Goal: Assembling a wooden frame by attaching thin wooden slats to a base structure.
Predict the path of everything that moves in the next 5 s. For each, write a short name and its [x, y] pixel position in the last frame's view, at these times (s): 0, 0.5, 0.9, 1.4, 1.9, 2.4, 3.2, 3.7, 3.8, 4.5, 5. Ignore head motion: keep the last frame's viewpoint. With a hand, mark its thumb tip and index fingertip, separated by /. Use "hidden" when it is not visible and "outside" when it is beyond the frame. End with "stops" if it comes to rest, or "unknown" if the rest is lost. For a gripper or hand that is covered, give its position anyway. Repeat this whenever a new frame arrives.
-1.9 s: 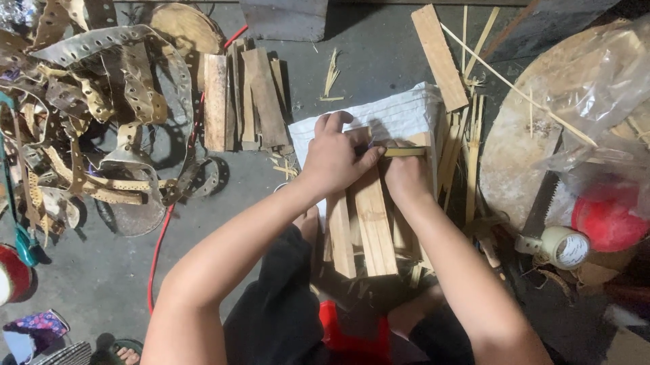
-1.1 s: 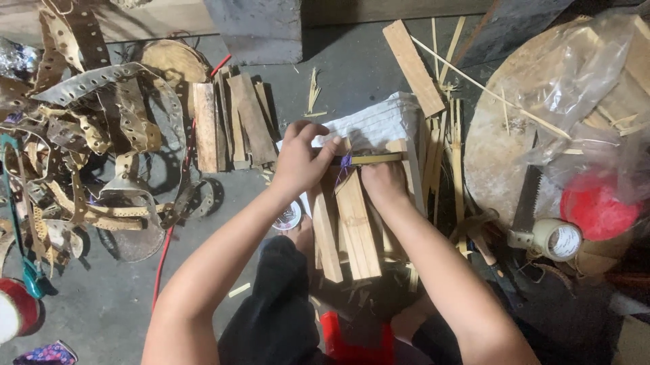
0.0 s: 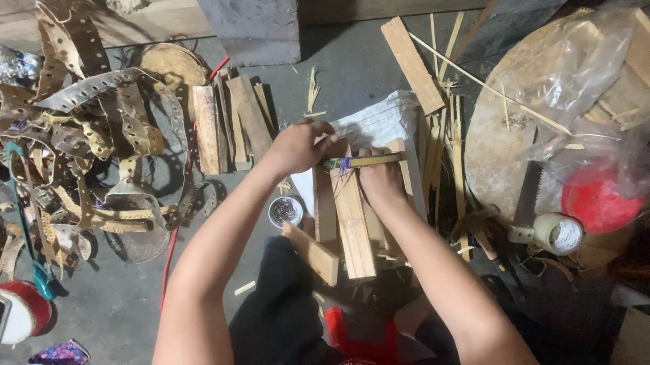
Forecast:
wooden slat frame with bamboo hoops: [364, 211] [359, 210] [366, 210] [368, 207] [368, 207] [371, 208] [375, 218] [375, 217] [376, 216] [369, 214] [375, 218]
left hand: [334, 139]/[333, 133] [348, 171]/[350, 152] [349, 169]/[349, 151] [354, 166]/[348, 151] [357, 168]/[353, 147] [356, 165]/[349, 151] [356, 180]/[350, 152] [350, 168]/[348, 150] [349, 171]/[347, 151] [394, 137]/[400, 139] [418, 129]/[406, 141]
right hand: [365, 158]/[364, 157] [366, 181]/[364, 184] [453, 286]/[441, 283] [369, 258]/[376, 257] [373, 242]/[374, 246] [380, 238]/[381, 238] [389, 242]/[383, 243] [400, 242]/[392, 242] [401, 243]/[393, 242] [401, 239]/[396, 240] [394, 240]/[384, 243]

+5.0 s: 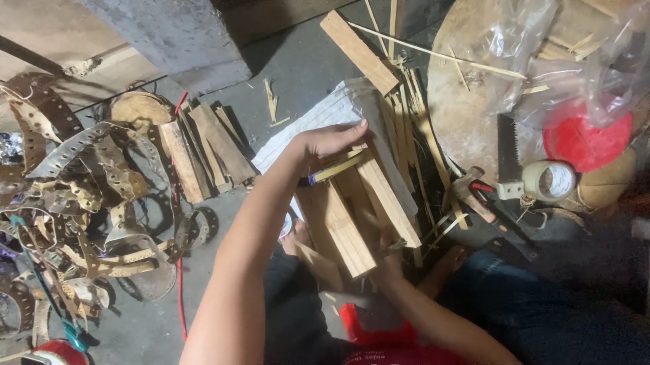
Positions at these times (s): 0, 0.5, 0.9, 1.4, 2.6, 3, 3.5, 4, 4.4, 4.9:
wooden slat frame with bamboo hoops: [359, 208] [359, 211] [359, 206] [361, 191] [356, 163] [357, 162] [358, 162] [362, 159] stops
left hand: [366, 113]/[367, 127] [355, 123]/[354, 134] [342, 115]/[351, 133] [311, 105]/[330, 120] [268, 193]/[274, 179] [283, 193]/[285, 185] [289, 192]/[284, 191] [291, 192]/[283, 183] [287, 194]/[279, 182] [312, 237]/[312, 233]
right hand: [387, 226]/[380, 231] [393, 220]/[386, 227] [386, 218]/[382, 223] [405, 195]/[405, 199] [350, 116]/[361, 121] [354, 113]/[362, 120] [354, 102]/[360, 119] [369, 121]/[360, 96] [480, 73]/[488, 70] [396, 228]/[394, 221]

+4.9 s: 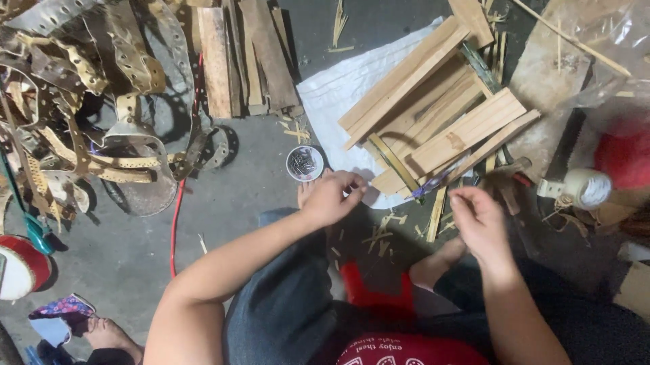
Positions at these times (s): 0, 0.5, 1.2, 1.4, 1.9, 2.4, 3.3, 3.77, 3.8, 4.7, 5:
wooden slat frame with bamboo hoops: [435, 114] [439, 112] [439, 113] [438, 112] [441, 110] [446, 109] [448, 109] [439, 114] stops
left hand: [363, 189]/[362, 185] [376, 187]/[371, 185] [369, 189]/[364, 187] [363, 184]/[359, 179] [383, 173]/[400, 151] [364, 177]/[377, 168] [356, 170]/[354, 168] [370, 158]/[362, 151] [370, 158]/[361, 150] [336, 130]/[340, 117] [340, 157]/[346, 133]
right hand: [453, 201]/[452, 193] [443, 175]/[441, 168] [431, 163]/[433, 162] [425, 155]/[430, 157] [432, 157]/[432, 155] [441, 150]/[436, 145] [451, 140]/[442, 141] [466, 168]/[461, 153] [466, 172]/[462, 157] [466, 179]/[459, 188] [455, 175]/[454, 178]

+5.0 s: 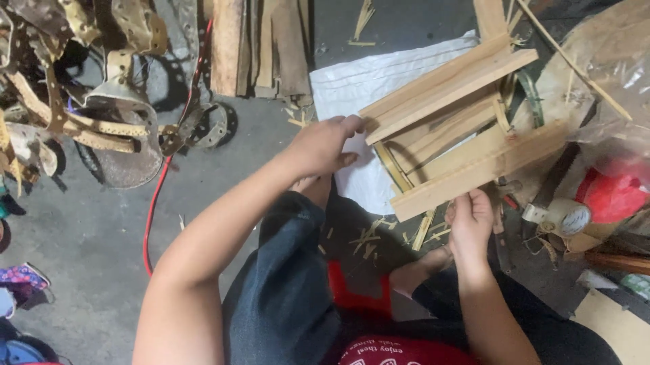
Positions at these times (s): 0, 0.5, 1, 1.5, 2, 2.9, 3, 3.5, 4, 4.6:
wooden slat frame with bamboo hoops: [455, 127] [454, 133] [454, 133] [454, 133] [464, 138] [465, 138] [465, 136] [465, 134] [455, 127] [457, 133]
left hand: [352, 157]/[361, 133] [362, 167]/[360, 136] [386, 300]/[389, 280] [368, 229]/[370, 226] [427, 102]/[421, 107] [408, 118]/[404, 122] [404, 119]/[400, 124] [404, 125]/[398, 127] [344, 167]/[346, 167] [365, 184]/[367, 180]
right hand: [459, 190]/[458, 194] [486, 208]/[499, 200] [401, 282]/[408, 276] [472, 242]/[476, 241] [439, 182]/[443, 177] [443, 174]/[457, 159] [446, 172]/[459, 156] [457, 165]/[465, 148] [457, 203]/[463, 187] [428, 214]/[457, 205]

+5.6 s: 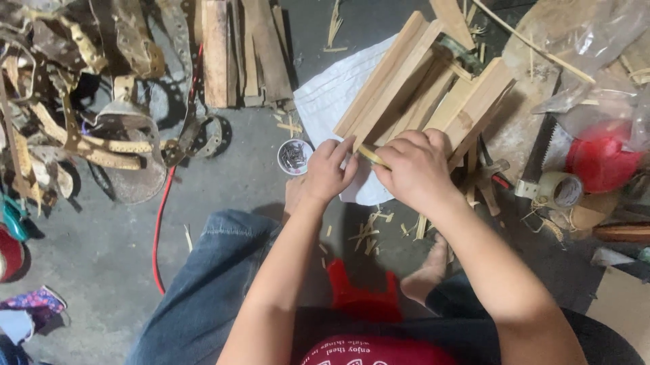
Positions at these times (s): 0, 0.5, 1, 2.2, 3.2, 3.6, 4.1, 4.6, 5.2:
wooden slat frame with bamboo hoops: [425, 101] [427, 100] [425, 99] [423, 98] [427, 102] [426, 101] [418, 114] [417, 106] [422, 103]
claw hammer with wooden handle: [487, 191] [487, 191] [487, 191] [487, 191] [487, 191] [487, 191] [487, 191] [487, 185] [501, 192]
left hand: [356, 155]/[353, 140] [355, 157]/[350, 140] [346, 153]/[342, 140] [366, 159]/[370, 155] [370, 152]/[369, 154] [370, 152]/[368, 154] [369, 154]/[369, 153] [364, 152]/[365, 156] [368, 149]/[370, 151]
right hand: [378, 164]/[380, 155] [382, 157]/[383, 151] [374, 153]/[374, 142] [374, 153]/[376, 140] [387, 195]/[396, 166] [394, 202]/[400, 171] [550, 181]/[568, 175] [488, 204]/[495, 199] [500, 215]/[509, 208]

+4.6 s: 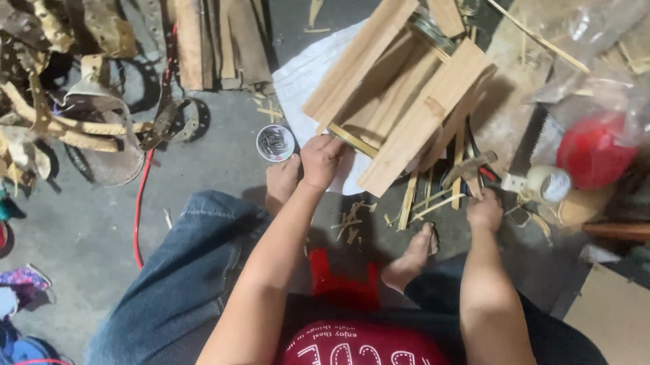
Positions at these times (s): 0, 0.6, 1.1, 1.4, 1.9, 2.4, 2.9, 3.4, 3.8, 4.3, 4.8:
claw hammer with wooden handle: [473, 177] [483, 186] [349, 235] [358, 188] [366, 177] [386, 215] [429, 195] [396, 230] [364, 182] [371, 177] [371, 174]
left hand: [341, 140]/[342, 145] [344, 138]/[345, 139] stops
right hand: [473, 198]/[482, 192] [480, 209]/[490, 202] [372, 246]/[341, 223] [354, 221]/[363, 209] [353, 202]/[364, 193] [355, 206]/[364, 192] [384, 191]/[391, 203] [376, 234]/[371, 239] [352, 212]/[353, 215] [354, 201]/[358, 196] [353, 195]/[360, 194]

